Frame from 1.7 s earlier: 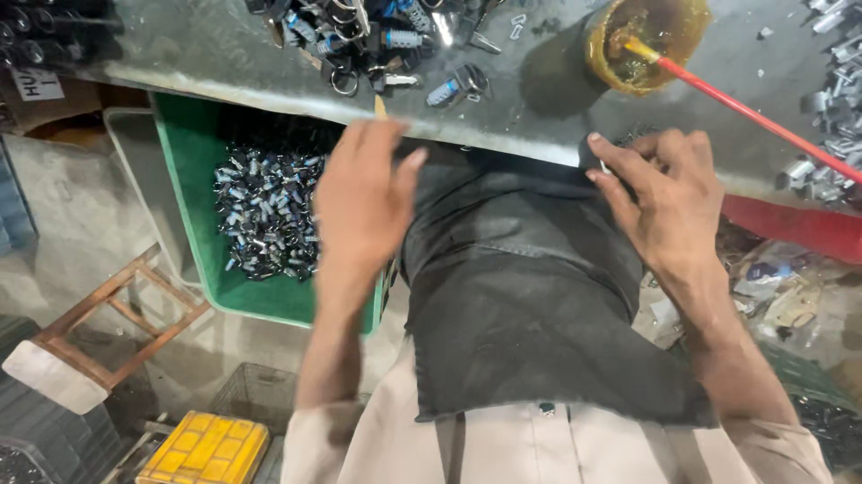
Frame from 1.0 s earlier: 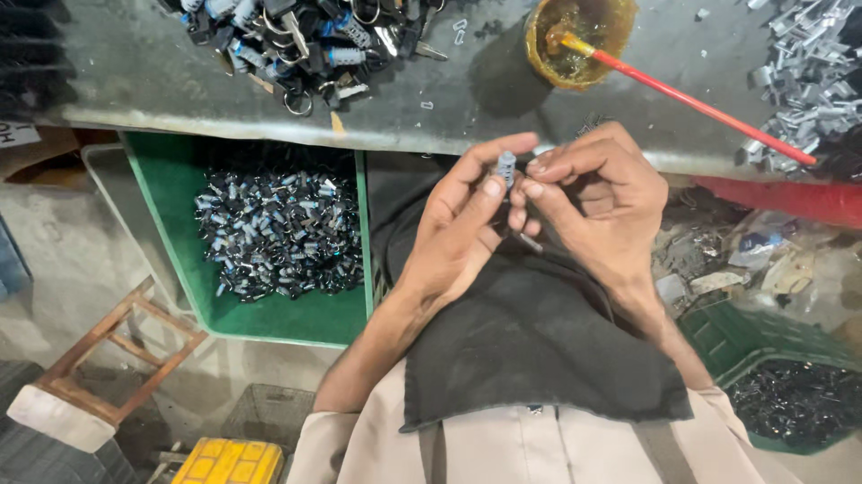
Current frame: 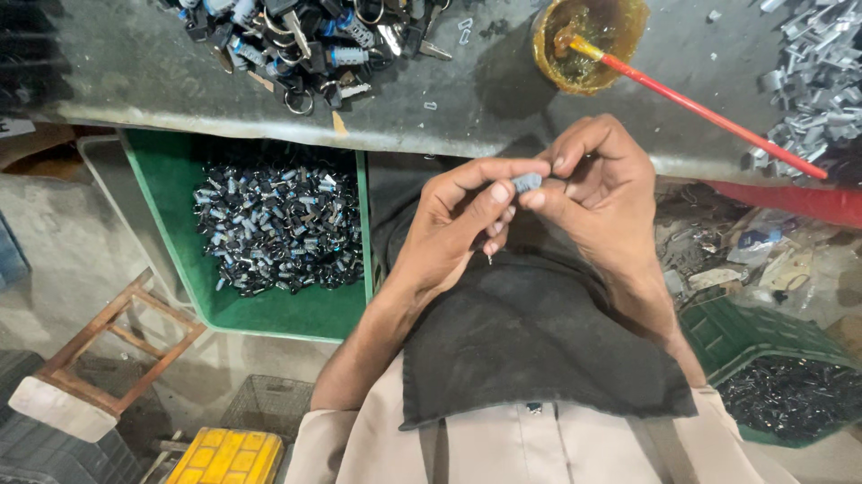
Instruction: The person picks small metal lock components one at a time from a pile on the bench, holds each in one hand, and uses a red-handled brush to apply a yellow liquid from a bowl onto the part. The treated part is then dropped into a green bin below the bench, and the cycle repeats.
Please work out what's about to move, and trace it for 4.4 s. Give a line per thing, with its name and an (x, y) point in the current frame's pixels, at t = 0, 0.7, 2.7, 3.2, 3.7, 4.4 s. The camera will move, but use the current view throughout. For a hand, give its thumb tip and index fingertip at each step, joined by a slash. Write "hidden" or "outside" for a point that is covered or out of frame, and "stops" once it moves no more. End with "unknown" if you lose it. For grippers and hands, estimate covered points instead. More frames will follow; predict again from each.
red-handled brush: (696, 108) (745, 98) (716, 90) stops
grey and blue lock cylinder with keys: (524, 186) (535, 89) hidden hidden hidden hidden
left hand: (514, 187)/(541, 173) (505, 95)/(535, 83) (394, 4)/outside outside outside unknown
right hand: (527, 193)/(562, 169) (778, 114)/(774, 104) unknown

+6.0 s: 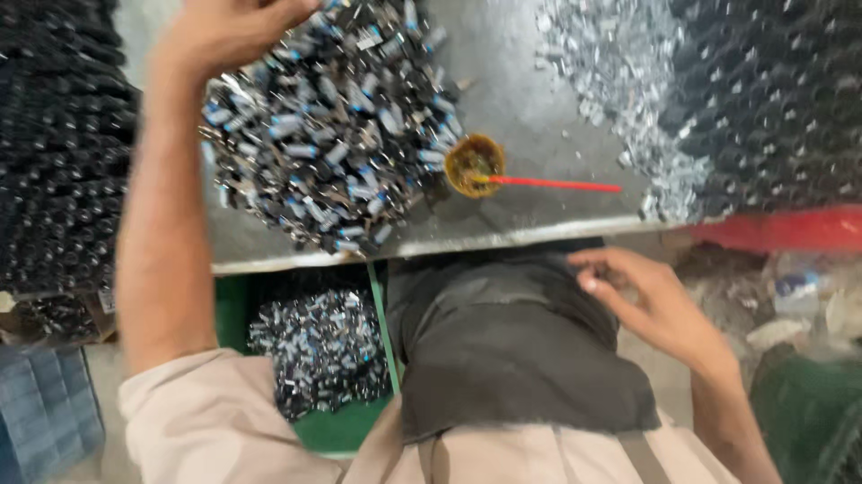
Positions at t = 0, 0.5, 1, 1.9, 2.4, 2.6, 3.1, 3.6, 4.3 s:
red-handled brush: (548, 184) (548, 184) (548, 184) (548, 184) (545, 189) (566, 183) (555, 176) (548, 170) (548, 170)
grey and blue lock cylinder with keys: hidden hidden hidden (476, 262) (471, 241) (462, 209) (454, 278) hidden hidden
right hand: (587, 283)/(575, 260) (537, 241)/(525, 213) (492, 256)/(496, 221) (491, 270)/(496, 262) (560, 198)/(581, 172) (598, 183)/(602, 177) (588, 184)/(594, 177) (522, 253)/(511, 227) (506, 237)/(503, 229)

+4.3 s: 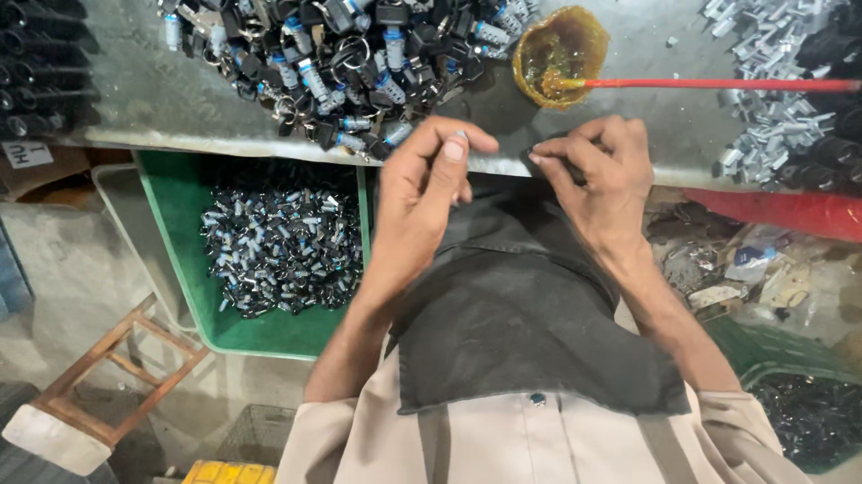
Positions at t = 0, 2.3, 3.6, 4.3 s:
right hand: (545, 162)/(546, 150) (597, 203)/(610, 197) (572, 164)/(588, 167) (558, 187)/(570, 183)

